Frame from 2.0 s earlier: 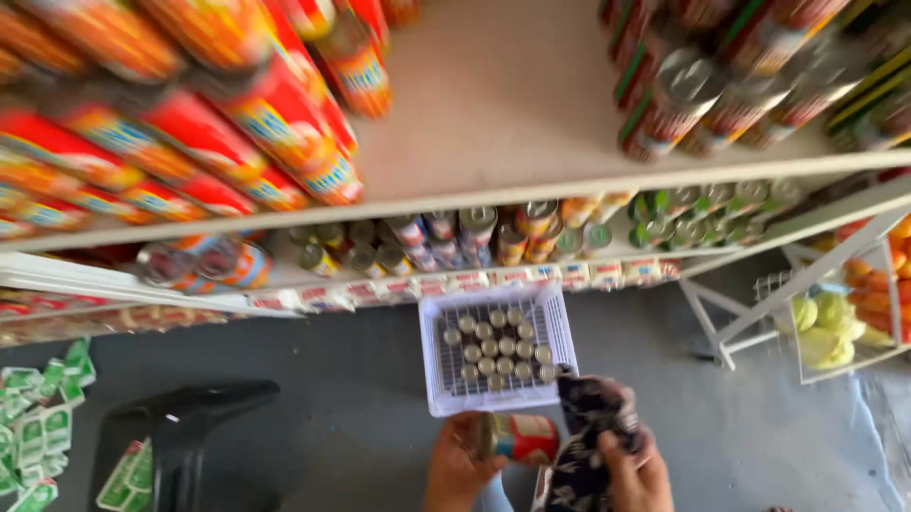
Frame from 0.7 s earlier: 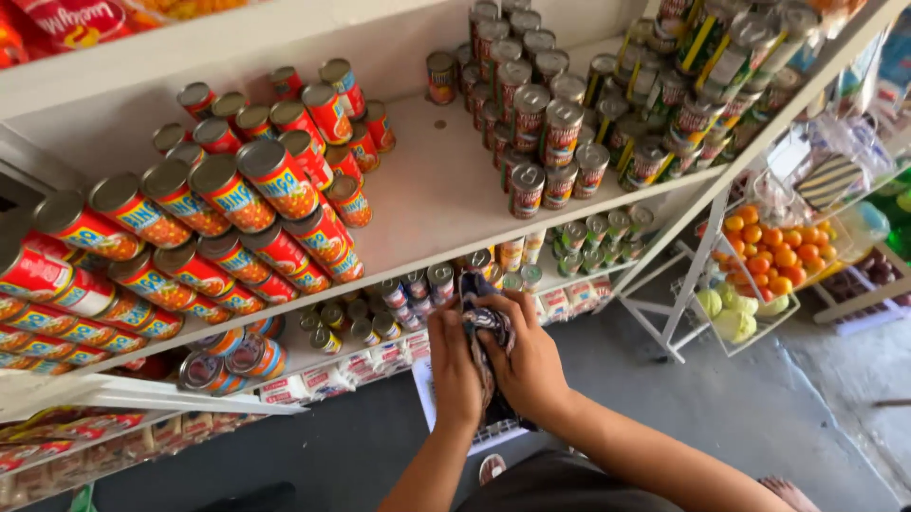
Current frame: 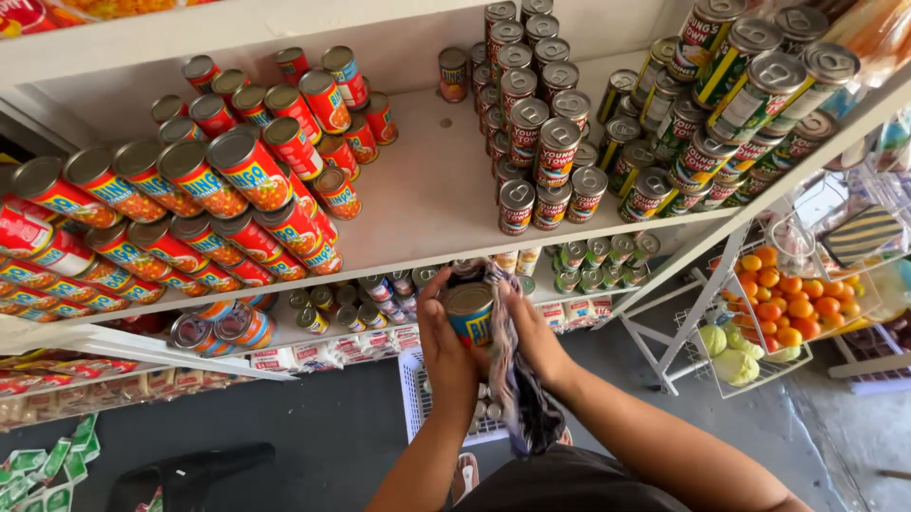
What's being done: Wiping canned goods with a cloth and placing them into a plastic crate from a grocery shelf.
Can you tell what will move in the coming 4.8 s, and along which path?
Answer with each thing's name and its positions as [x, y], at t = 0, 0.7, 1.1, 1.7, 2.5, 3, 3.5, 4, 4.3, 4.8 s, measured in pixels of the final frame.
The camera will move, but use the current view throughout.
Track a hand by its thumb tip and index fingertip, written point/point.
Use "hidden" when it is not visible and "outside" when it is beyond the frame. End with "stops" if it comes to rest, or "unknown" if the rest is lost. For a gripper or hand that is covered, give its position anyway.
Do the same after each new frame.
dark blue leaf-patterned cloth: [518, 367] [549, 349] [538, 359] [461, 340] [477, 390] [397, 318] [401, 302] [364, 314] [393, 308] [408, 332]
small red Bingo can: [471, 316] [501, 284] [493, 302] [412, 290] [404, 299] [389, 324] [398, 325] [367, 306] [347, 295] [377, 297]
left hand: [431, 304]/[447, 278] [508, 299]/[481, 270] [530, 312]/[458, 275] [437, 291]/[395, 266] [439, 305]/[383, 279] [418, 342]/[403, 286] [424, 336]/[390, 293] [414, 340]/[392, 297] [364, 330]/[354, 288] [358, 297]/[373, 267]
right hand: [503, 302]/[500, 277] [521, 309]/[518, 270] [518, 294]/[509, 282] [477, 292]/[452, 296] [447, 324]/[448, 324] [426, 348]/[402, 305] [414, 337]/[399, 296] [399, 332]/[384, 280] [387, 343]/[388, 297] [413, 285]/[407, 272]

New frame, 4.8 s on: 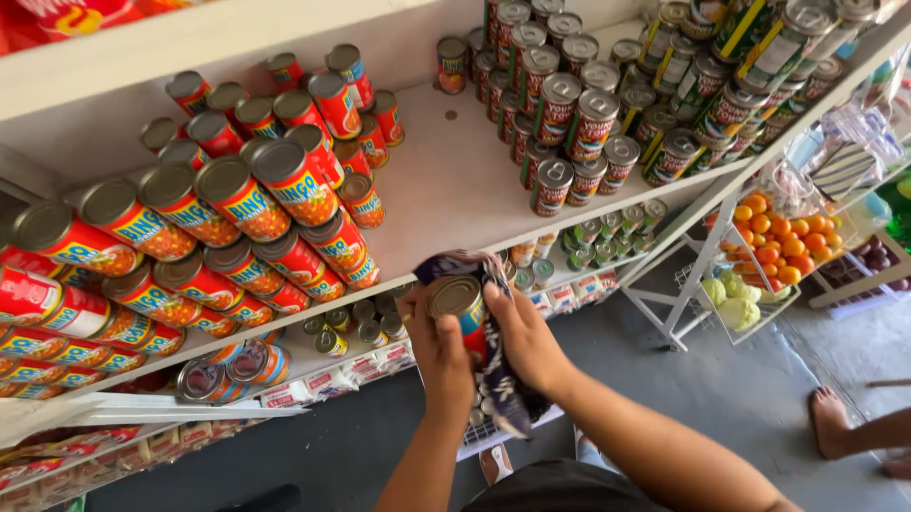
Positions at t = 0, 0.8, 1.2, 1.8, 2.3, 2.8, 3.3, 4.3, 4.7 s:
dark blue leaf-patterned cloth: [491, 341] [532, 366] [498, 372] [527, 386] [505, 265] [454, 220] [437, 193] [431, 193] [439, 187]
small red Bingo can: [460, 310] [488, 348] [448, 293] [441, 274] [457, 175] [432, 105] [423, 90] stops
left hand: [445, 314]/[441, 277] [506, 343]/[489, 302] [436, 307]/[420, 275] [465, 270]/[422, 246] [472, 188]/[438, 159] [443, 120]/[414, 93] [418, 94]/[412, 71] [403, 96]/[402, 73] [404, 90]/[405, 71]
right hand: [490, 290]/[473, 277] [508, 280]/[486, 285] [485, 316]/[475, 309] [482, 331]/[476, 275] [483, 200]/[480, 182] [450, 164]/[453, 129] [423, 146]/[437, 124] [412, 158]/[432, 125] [416, 148]/[436, 115]

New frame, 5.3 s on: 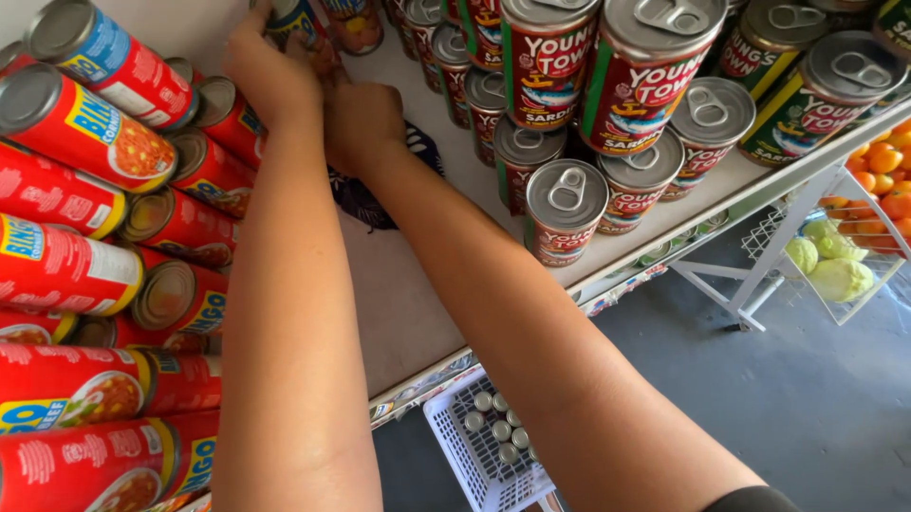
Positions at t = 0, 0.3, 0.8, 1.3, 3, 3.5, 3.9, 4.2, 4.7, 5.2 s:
dark blue leaf-patterned cloth: [376, 185] [376, 185] [389, 185] [348, 229] hidden hidden hidden outside outside outside
small red Bingo can: [299, 26] [292, 30] [244, 15] [107, 29] stops
small red Bingo can: [508, 452] [508, 452] [508, 452] [508, 452] [472, 394] [476, 400] [501, 489] outside outside outside
left hand: [293, 33]/outside [282, 28]/outside [305, 40]/outside [286, 91]/[221, 56] [486, 400]/[460, 384] [486, 408]/[448, 386] [509, 511]/[482, 476] outside outside outside
right hand: [325, 129]/[334, 98] [337, 141]/[350, 112] [342, 134]/[352, 121] [304, 131]/[289, 89] unknown

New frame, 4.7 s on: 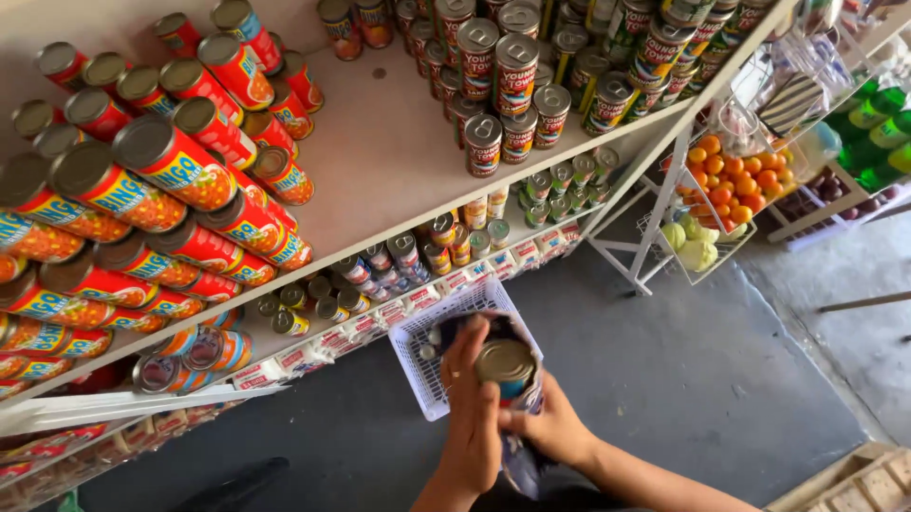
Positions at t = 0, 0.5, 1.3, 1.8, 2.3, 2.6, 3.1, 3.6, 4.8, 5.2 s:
dark blue leaf-patterned cloth: [518, 412] [481, 308] [467, 277] [472, 312] [444, 312] [455, 318] [461, 304] [469, 306] [469, 264] [431, 303]
small red Bingo can: [507, 373] [472, 325] [455, 308] [467, 334] [419, 327] [427, 308] [429, 303] [441, 298] [447, 304] [448, 344]
left hand: [487, 388]/[484, 335] [446, 332]/[452, 299] [474, 306]/[436, 284] [437, 320]/[442, 315] [418, 336]/[398, 311] [415, 311]/[399, 286] [417, 308]/[404, 296] [412, 299]/[410, 285] [470, 312]/[440, 276] [471, 351]/[464, 320]
right hand: [499, 432]/[490, 373] [491, 306]/[490, 274] [474, 275]/[468, 264] [469, 313]/[467, 282] [433, 302]/[430, 286] [461, 306]/[451, 290] [457, 309]/[452, 301] [464, 294]/[458, 288] [467, 263]/[459, 257] [470, 336]/[436, 302]

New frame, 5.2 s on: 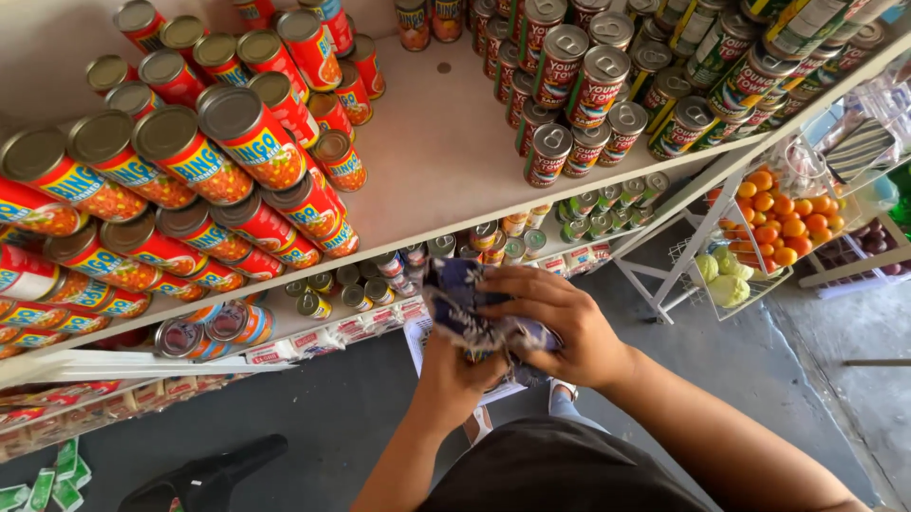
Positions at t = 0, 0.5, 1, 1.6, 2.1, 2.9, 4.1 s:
dark blue leaf-patterned cloth: [477, 313] [528, 338] [519, 367] [490, 228] [468, 181] [476, 153] [483, 159]
small red Bingo can: [477, 348] [435, 308] [459, 310] [438, 84] [476, 37] [474, 29] [475, 48]
left hand: [503, 362]/[500, 328] [446, 304]/[424, 279] [493, 320]/[444, 286] [454, 125]/[419, 99] [476, 72]/[450, 40] [458, 61]/[443, 28] [444, 65]/[437, 45]
right hand: [515, 353]/[483, 314] [552, 298]/[529, 310] [504, 302]/[495, 311] [477, 165]/[474, 167] [444, 133]/[477, 94] [446, 114]/[469, 83] [457, 120]/[466, 81]

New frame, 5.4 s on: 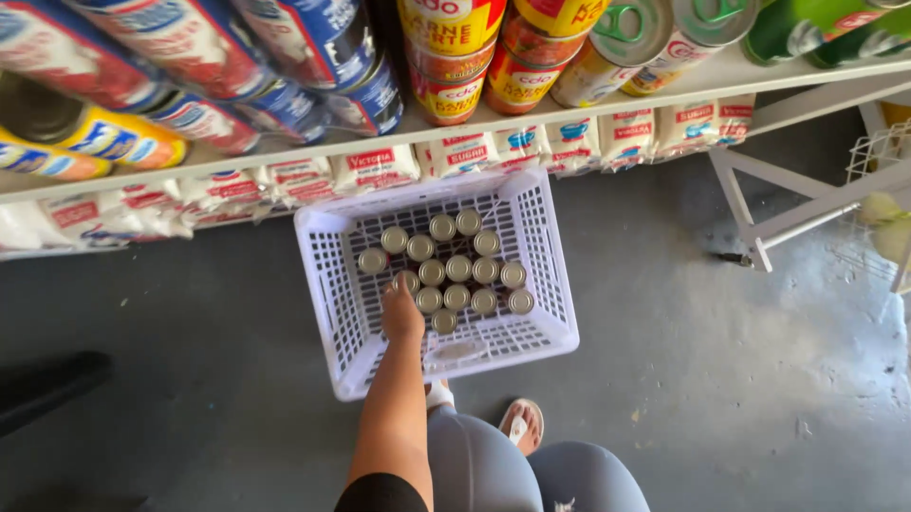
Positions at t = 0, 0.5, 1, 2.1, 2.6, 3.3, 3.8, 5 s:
small red Bingo can: [407, 283] [414, 304] outside hidden hidden hidden hidden hidden
left hand: [408, 309]/[401, 273] [411, 324]/[414, 286] outside unknown

